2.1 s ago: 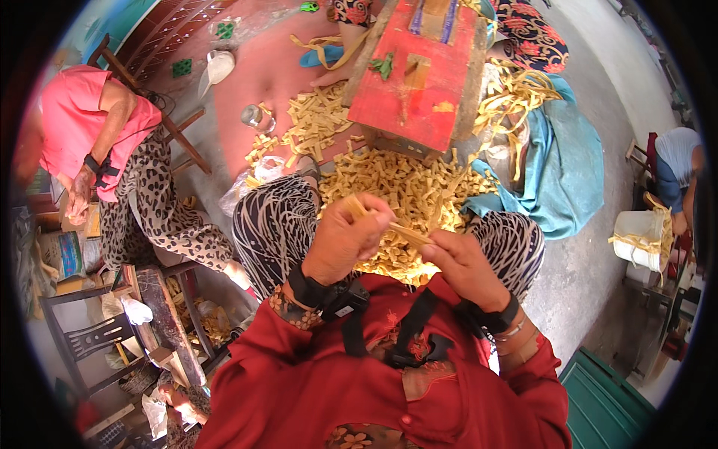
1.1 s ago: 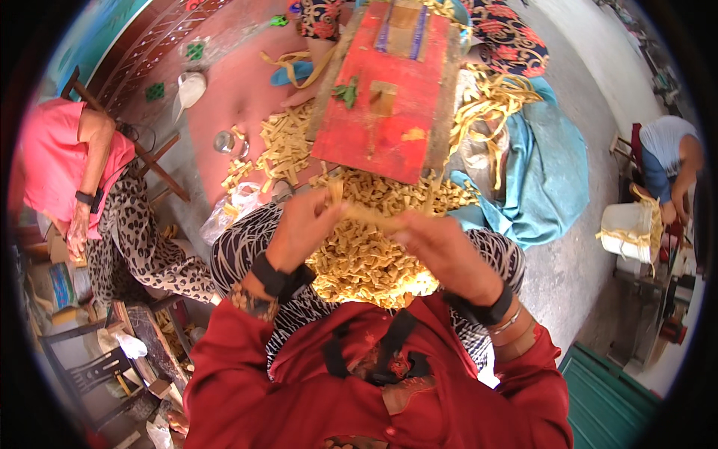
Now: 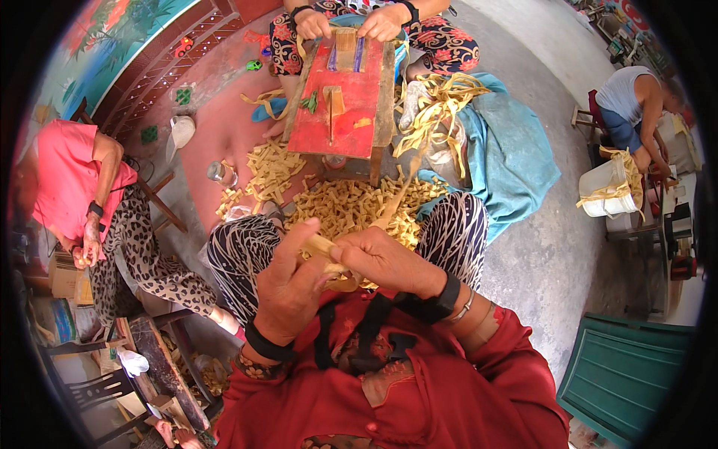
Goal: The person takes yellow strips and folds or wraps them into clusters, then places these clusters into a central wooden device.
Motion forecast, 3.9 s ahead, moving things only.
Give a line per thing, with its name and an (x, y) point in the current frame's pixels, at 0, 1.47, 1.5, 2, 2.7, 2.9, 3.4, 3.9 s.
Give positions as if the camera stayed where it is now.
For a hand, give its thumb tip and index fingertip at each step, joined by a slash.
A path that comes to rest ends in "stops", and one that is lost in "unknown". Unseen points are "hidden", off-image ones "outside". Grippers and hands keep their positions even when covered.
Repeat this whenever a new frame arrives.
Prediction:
long yellow strip: (323, 249) (372, 266) (384, 257) (365, 254) (365, 245) (346, 225) (337, 105) (331, 232)
left hand: (327, 266)/(321, 255) (345, 235)/(387, 249) (341, 235)/(383, 249) (316, 229)/(352, 246) (348, 229)/(352, 236) (322, 206)/(322, 209) (316, 103)/(315, 106) (332, 216)/(328, 232)
right hand: (337, 247)/(348, 264) (435, 221)/(420, 219) (447, 216)/(429, 217) (397, 254)/(406, 264) (383, 253)/(391, 258) (374, 237)/(392, 244) (364, 109)/(383, 116) (332, 223)/(342, 223)

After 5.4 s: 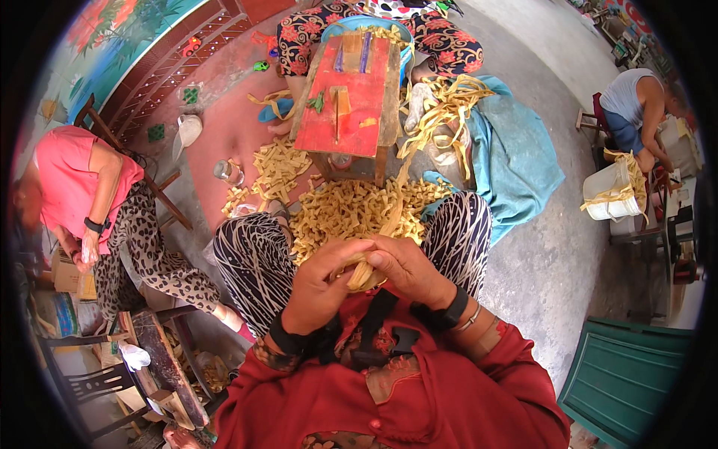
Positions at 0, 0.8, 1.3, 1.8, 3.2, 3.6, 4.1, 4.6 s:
long yellow strip: (361, 273) (384, 251) (363, 247) (344, 137) (331, 223) (346, 270) (351, 285) (349, 264)
left hand: (356, 266)/(365, 238) (325, 231)/(361, 236) (347, 232)/(354, 240) (317, 132)/(319, 135) (341, 267)/(343, 270) (343, 271)/(336, 261) (348, 285)/(359, 255) (349, 272)/(356, 237)
right hand: (366, 258)/(366, 260) (441, 227)/(437, 245) (381, 252)/(392, 257) (375, 137)/(390, 147) (341, 235)/(346, 244) (344, 261)/(353, 265) (365, 270)/(367, 270) (368, 260)/(365, 253)

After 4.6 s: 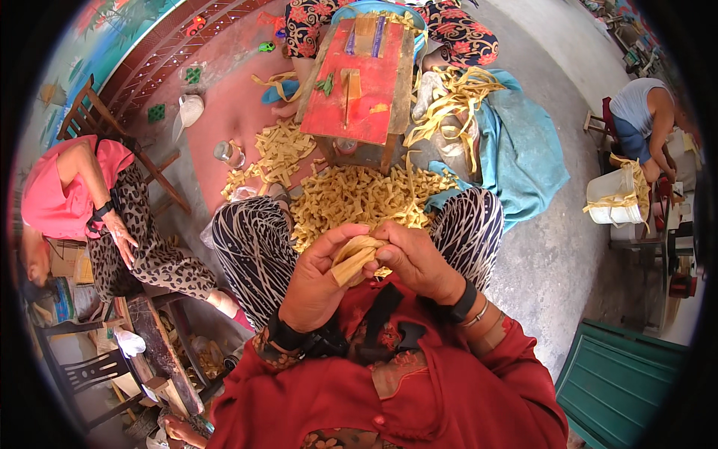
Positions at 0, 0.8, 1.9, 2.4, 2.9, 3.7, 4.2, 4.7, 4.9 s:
long yellow strip: (356, 258) (387, 239) (368, 223) (345, 156) (374, 122) (328, 247) (339, 207) (351, 247) (360, 252)
left hand: (356, 267)/(364, 230) (341, 216)/(378, 221) (355, 202)/(358, 210) (314, 143)/(317, 144) (332, 111)/(328, 115) (336, 189)/(351, 202) (344, 238)/(342, 234) (341, 240)/(348, 222) (360, 253)/(367, 219)
right hand: (376, 254)/(372, 246) (428, 231)/(426, 228) (383, 234)/(378, 234) (392, 165)/(405, 180) (391, 122)/(399, 130) (341, 274)/(338, 283) (357, 213)/(354, 225) (365, 238)/(363, 240) (375, 237)/(371, 246)

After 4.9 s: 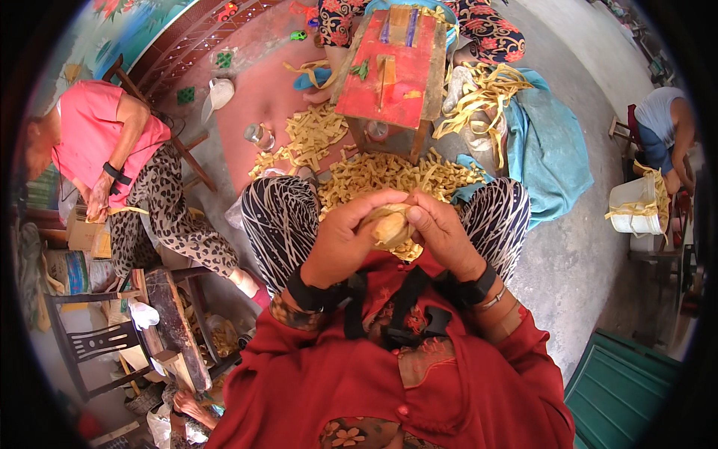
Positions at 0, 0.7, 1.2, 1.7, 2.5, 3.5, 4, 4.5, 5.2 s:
long yellow strip: (392, 226) (406, 220) (410, 221) (394, 223) (378, 126) (346, 236) (393, 202) (375, 224) (391, 243)
left hand: (392, 225)/(401, 193) (361, 201)/(398, 207) (377, 200)/(382, 209) (379, 204)/(380, 207) (347, 114)/(345, 116) (383, 204)/(384, 214) (377, 196)/(384, 210) (373, 223)/(372, 212) (396, 250)/(400, 212)
right hand: (407, 212)/(402, 223) (462, 201)/(457, 220) (436, 221)/(435, 226) (413, 228)/(410, 230) (415, 135)/(427, 149) (359, 218)/(358, 217) (396, 192)/(385, 201) (381, 211)/(387, 230) (401, 225)/(391, 233)

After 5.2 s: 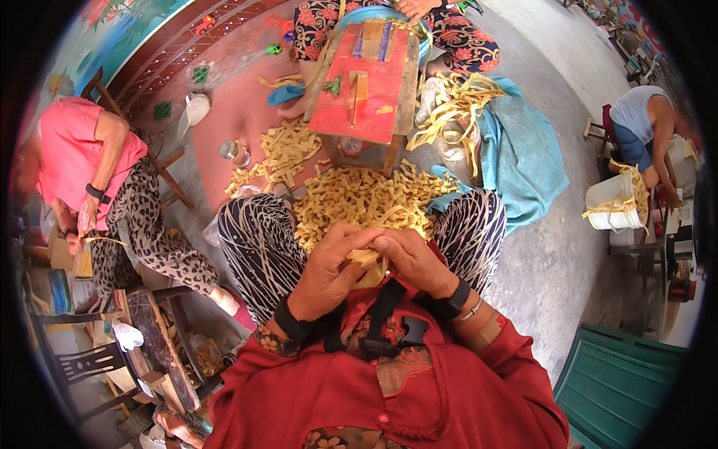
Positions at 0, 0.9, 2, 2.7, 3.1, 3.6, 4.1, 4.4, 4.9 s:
long yellow strip: (366, 259) (391, 245) (377, 241) (364, 225) (362, 177) (358, 113) (356, 113) (360, 104) (355, 114)
left hand: (372, 266)/(374, 229) (349, 223)/(382, 231) (359, 221)/(367, 232) (359, 207)/(364, 220) (334, 162)/(333, 163) (334, 105)/(335, 106) (335, 105)/(334, 108) (336, 96)/(334, 98) (337, 104)/(335, 108)
right hand: (375, 241)/(365, 249) (433, 225)/(421, 241) (401, 250)/(411, 255) (374, 233)/(382, 235) (393, 191)/(411, 202) (385, 119)/(399, 128) (383, 119)/(393, 125) (384, 109)/(396, 118) (380, 116)/(390, 123)

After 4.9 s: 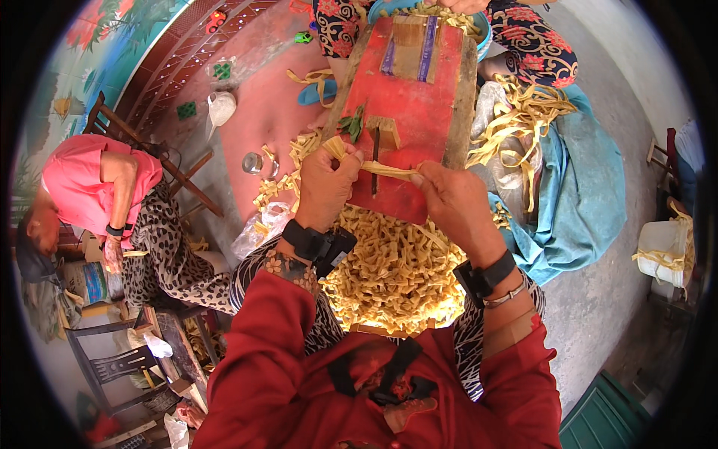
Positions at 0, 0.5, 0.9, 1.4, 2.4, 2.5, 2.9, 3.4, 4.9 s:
long yellow strip: (384, 169) (409, 179) (404, 196) (389, 270) (385, 275) (376, 270) (392, 283) (386, 260) (375, 235)
left hand: (360, 152)/(356, 158) (346, 145)/(349, 157) (350, 216)/(369, 235) (385, 251)/(404, 255) (387, 277)/(381, 270) (383, 272)/(377, 263) (382, 270)/(390, 238) (391, 253)/(398, 222) (334, 213)/(335, 211)
right hand: (417, 178)/(431, 185) (426, 190)/(430, 190) (418, 219)/(421, 225) (370, 330)/(374, 329) (397, 266)/(394, 272) (399, 266)/(395, 265) (411, 264)/(401, 271) (420, 248)/(406, 244) (418, 256)/(437, 264)

